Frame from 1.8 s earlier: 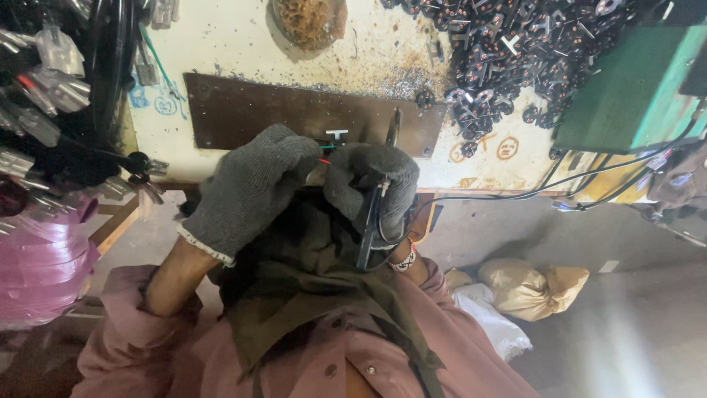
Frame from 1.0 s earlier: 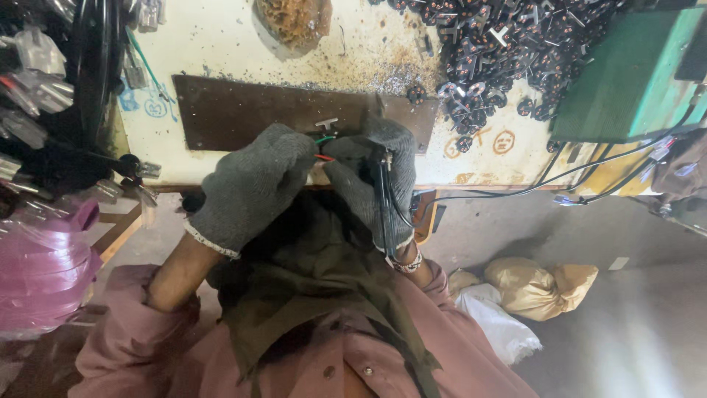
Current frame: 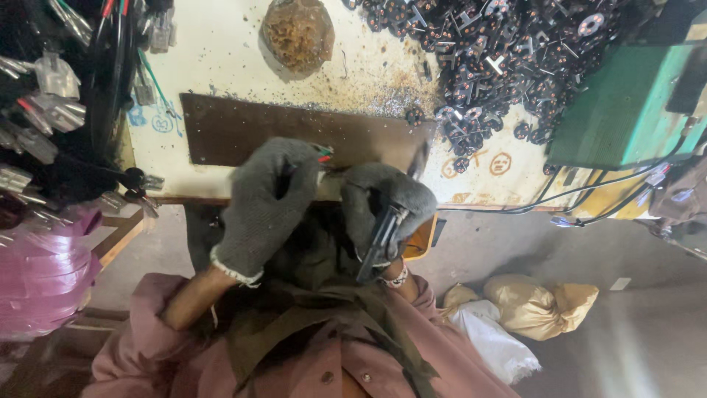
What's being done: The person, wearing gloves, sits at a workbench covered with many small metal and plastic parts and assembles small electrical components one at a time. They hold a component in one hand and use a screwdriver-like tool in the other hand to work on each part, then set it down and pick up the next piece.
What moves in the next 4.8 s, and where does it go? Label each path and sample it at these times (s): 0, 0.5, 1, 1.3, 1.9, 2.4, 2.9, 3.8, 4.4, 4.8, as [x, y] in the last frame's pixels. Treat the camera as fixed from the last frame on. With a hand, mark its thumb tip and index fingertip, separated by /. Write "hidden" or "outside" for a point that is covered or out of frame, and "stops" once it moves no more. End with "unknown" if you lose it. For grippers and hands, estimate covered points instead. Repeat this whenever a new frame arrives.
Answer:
soldering iron with blue handle: [395, 212] [392, 202] [366, 195] [378, 186] [366, 192] [395, 208] [363, 219] [367, 215] stops
black cable with red and green wires: [318, 154] [264, 20] [322, 178] [323, 164] [322, 156] stops
left hand: [307, 156]/[306, 151] [272, 42]/[261, 40] [310, 191]/[313, 176] [312, 175]/[317, 161] [316, 171]/[319, 156] [316, 159]/[310, 157] [322, 162]/[315, 155] [321, 162]/[313, 163] [322, 177]/[318, 161] [322, 170]/[316, 162]
right hand: [359, 196]/[366, 177] [354, 172]/[368, 161] [335, 181]/[352, 160] [337, 163]/[350, 142] [331, 172]/[343, 151] [352, 199]/[363, 171] [342, 211]/[351, 196] [345, 205]/[354, 192] [342, 200]/[350, 193] [342, 198]/[355, 183]

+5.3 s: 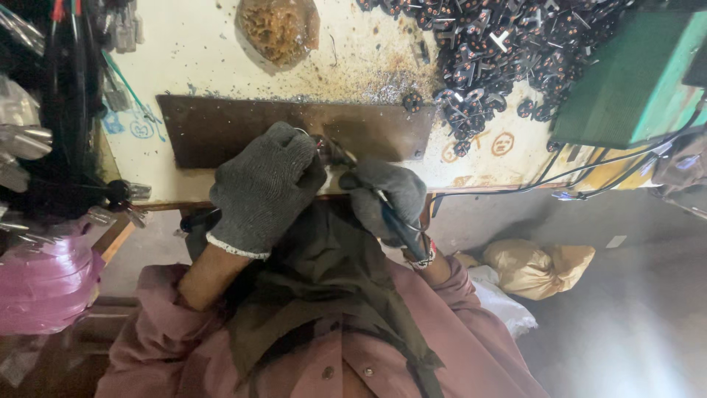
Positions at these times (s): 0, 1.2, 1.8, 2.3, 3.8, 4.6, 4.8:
soldering iron with blue handle: [379, 197] [379, 165] [374, 175] [351, 186] [388, 174] [364, 191] [377, 188]
black cable with red and green wires: [314, 143] [265, 141] [279, 144] [307, 158] hidden hidden hidden
small black switch part with metal T: [320, 143] [273, 139] [288, 145] hidden hidden hidden hidden
black cable with red and green wires: hidden hidden hidden hidden hidden [298, 173] [312, 180]
left hand: [314, 157]/[310, 151] [262, 143]/[258, 152] [281, 149]/[276, 156] [303, 169]/[301, 154] unknown
right hand: [361, 183]/[369, 172] [338, 142]/[363, 120] [354, 159]/[357, 144] [344, 179]/[335, 162] [366, 149]/[372, 137] [357, 176]/[361, 163] [324, 185]/[350, 158]

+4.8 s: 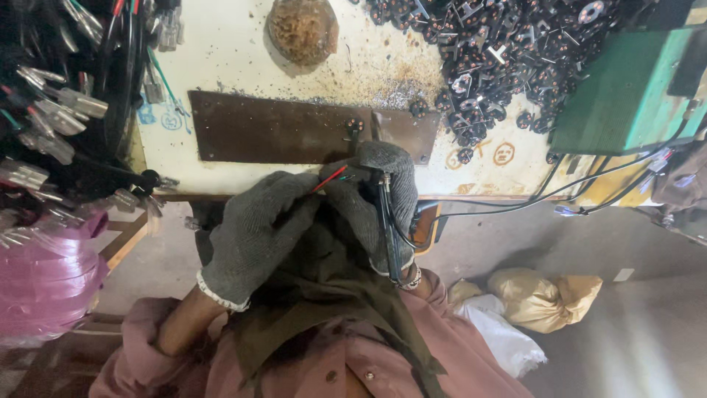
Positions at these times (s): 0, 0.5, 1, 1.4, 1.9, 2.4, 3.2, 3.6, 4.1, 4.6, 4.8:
soldering iron with blue handle: [384, 193] [388, 213] [384, 194] [383, 194] [415, 191] [390, 178] [373, 208] [368, 209] [369, 205] [374, 207] [363, 209]
black cable with red and green wires: [324, 182] [321, 185] [323, 187] [329, 189] [315, 142] [295, 120] [318, 148] stops
small black switch part with metal T: [353, 128] [353, 128] [353, 128] [353, 128] [353, 128] [353, 128] [353, 128] [325, 132] stops
left hand: [308, 204]/[309, 184] [309, 209]/[310, 181] [312, 205]/[312, 191] [318, 204]/[317, 191] [316, 145]/[306, 143] [301, 121]/[291, 118] [316, 158]/[304, 159] [322, 158]/[310, 158] [321, 151]/[312, 152] [322, 157]/[316, 150] [321, 158]/[316, 153]
right hand: [334, 189]/[360, 164] [331, 200]/[343, 175] [335, 190]/[355, 161] [337, 187]/[362, 154] [366, 157]/[388, 143] [367, 153]/[377, 121] [353, 196]/[360, 181] [343, 202]/[354, 182] [347, 195]/[352, 180] [345, 198]/[352, 179] [339, 201]/[351, 182]

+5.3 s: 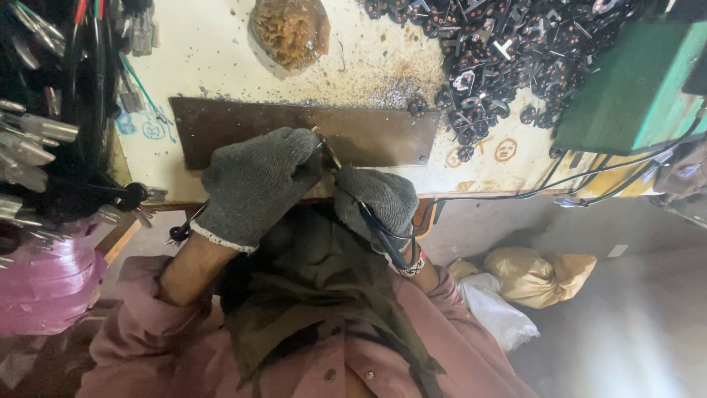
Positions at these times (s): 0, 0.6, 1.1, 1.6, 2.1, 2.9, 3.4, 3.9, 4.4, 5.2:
soldering iron with blue handle: [362, 206] [426, 199] [409, 211] [381, 190] [379, 194] [385, 193] [396, 190] [387, 189] [357, 185] [362, 184]
black cable with red and green wires: [316, 145] [312, 147] [313, 149] [297, 157] [299, 162] [308, 163] [317, 169] [273, 30] [316, 175] [311, 150]
small black switch part with metal T: [318, 135] [315, 144] [320, 151] [317, 147] [319, 146] [296, 146] [304, 148] [309, 153] [313, 158] [317, 152]
left hand: [314, 160]/[309, 150] [305, 156]/[303, 152] [310, 158]/[305, 159] [311, 154]/[299, 154] [320, 165]/[300, 152] [306, 183]/[305, 176] [318, 183]/[315, 175] [270, 41]/[257, 30] [306, 191]/[308, 178] [299, 158]/[297, 150]
right hand: [337, 195]/[346, 182] [419, 191]/[410, 181] [398, 175]/[389, 184] [333, 157]/[351, 145] [350, 182]/[349, 166] [341, 182]/[351, 158] [340, 192]/[365, 162] [350, 162]/[355, 148] [327, 172]/[332, 149] [316, 164]/[324, 139]

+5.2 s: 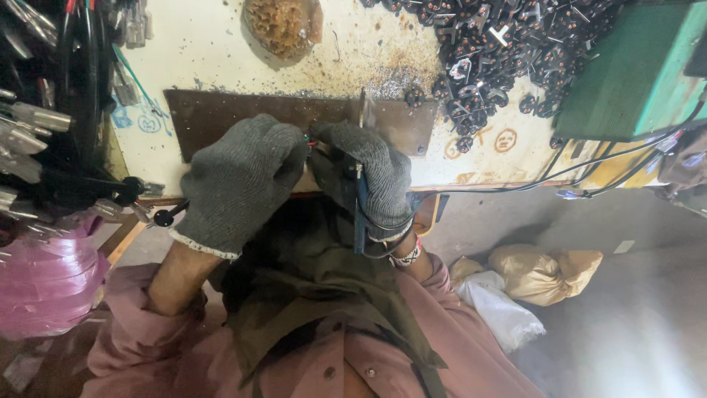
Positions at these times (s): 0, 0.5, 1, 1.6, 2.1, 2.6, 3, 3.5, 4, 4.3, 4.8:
soldering iron with blue handle: [360, 177] [364, 170] [365, 200] [363, 203] [363, 198] [360, 201] [365, 199] [363, 201] [409, 201] [423, 181] [387, 155]
black cable with red and green wires: [308, 144] [307, 140] [309, 142] [310, 140] [311, 138] [308, 139] [310, 140] [309, 139] [296, 141] [288, 142] [288, 138]
small black switch part with metal T: [313, 143] [312, 139] [313, 137] [314, 136] [314, 134] [314, 135] [311, 137] [307, 139] [303, 141] [294, 142] [295, 139]
left hand: [296, 151]/[294, 143] [299, 140]/[290, 147] [298, 148]/[292, 148] [308, 156]/[300, 146] [305, 140]/[297, 144] [303, 148]/[296, 147] [305, 150]/[295, 149] [304, 151]/[297, 147] [290, 142]/[286, 148] [279, 138]/[276, 150] [281, 142]/[276, 146]
right hand: [313, 158]/[321, 132] [327, 162]/[335, 132] [339, 198]/[346, 175] [337, 198]/[347, 181] [339, 194]/[346, 174] [340, 197]/[345, 178] [340, 193]/[348, 174] [342, 195]/[350, 177] [374, 183]/[378, 171] [402, 148]/[410, 145] [369, 141]/[371, 116]

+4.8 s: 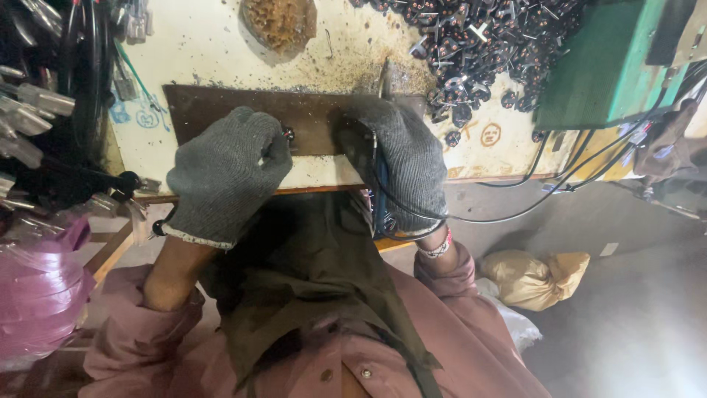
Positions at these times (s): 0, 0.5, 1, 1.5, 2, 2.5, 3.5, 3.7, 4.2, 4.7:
soldering iron with blue handle: [379, 149] [377, 162] [339, 191] [411, 181] [439, 188] [432, 174] [451, 176] [365, 191] [369, 188] [373, 193]
black cable with red and green wires: [283, 136] [286, 137] [304, 158] [330, 118] hidden hidden hidden hidden hidden hidden
small black switch part with metal T: [289, 136] [291, 136] [325, 136] [364, 136] hidden hidden hidden hidden hidden hidden
black cable with red and green wires: hidden hidden hidden hidden hidden hidden [353, 180] [305, 179] [308, 180] [307, 187]
left hand: [276, 140]/[271, 143] [276, 137]/[274, 145] [301, 157]/[292, 157] [284, 137]/[273, 113] [374, 130]/[383, 111] outside [275, 231]/[286, 186] [294, 193]/[294, 171] [296, 201]/[294, 179] [298, 205]/[292, 180]
right hand: [361, 137]/[363, 112] [356, 155]/[354, 129] [328, 176]/[325, 163] [398, 151]/[406, 144] [436, 153]/[410, 133] [428, 144]/[404, 129] [386, 162]/[407, 139] [337, 180]/[339, 157] [316, 187]/[317, 170] [317, 196]/[320, 177]

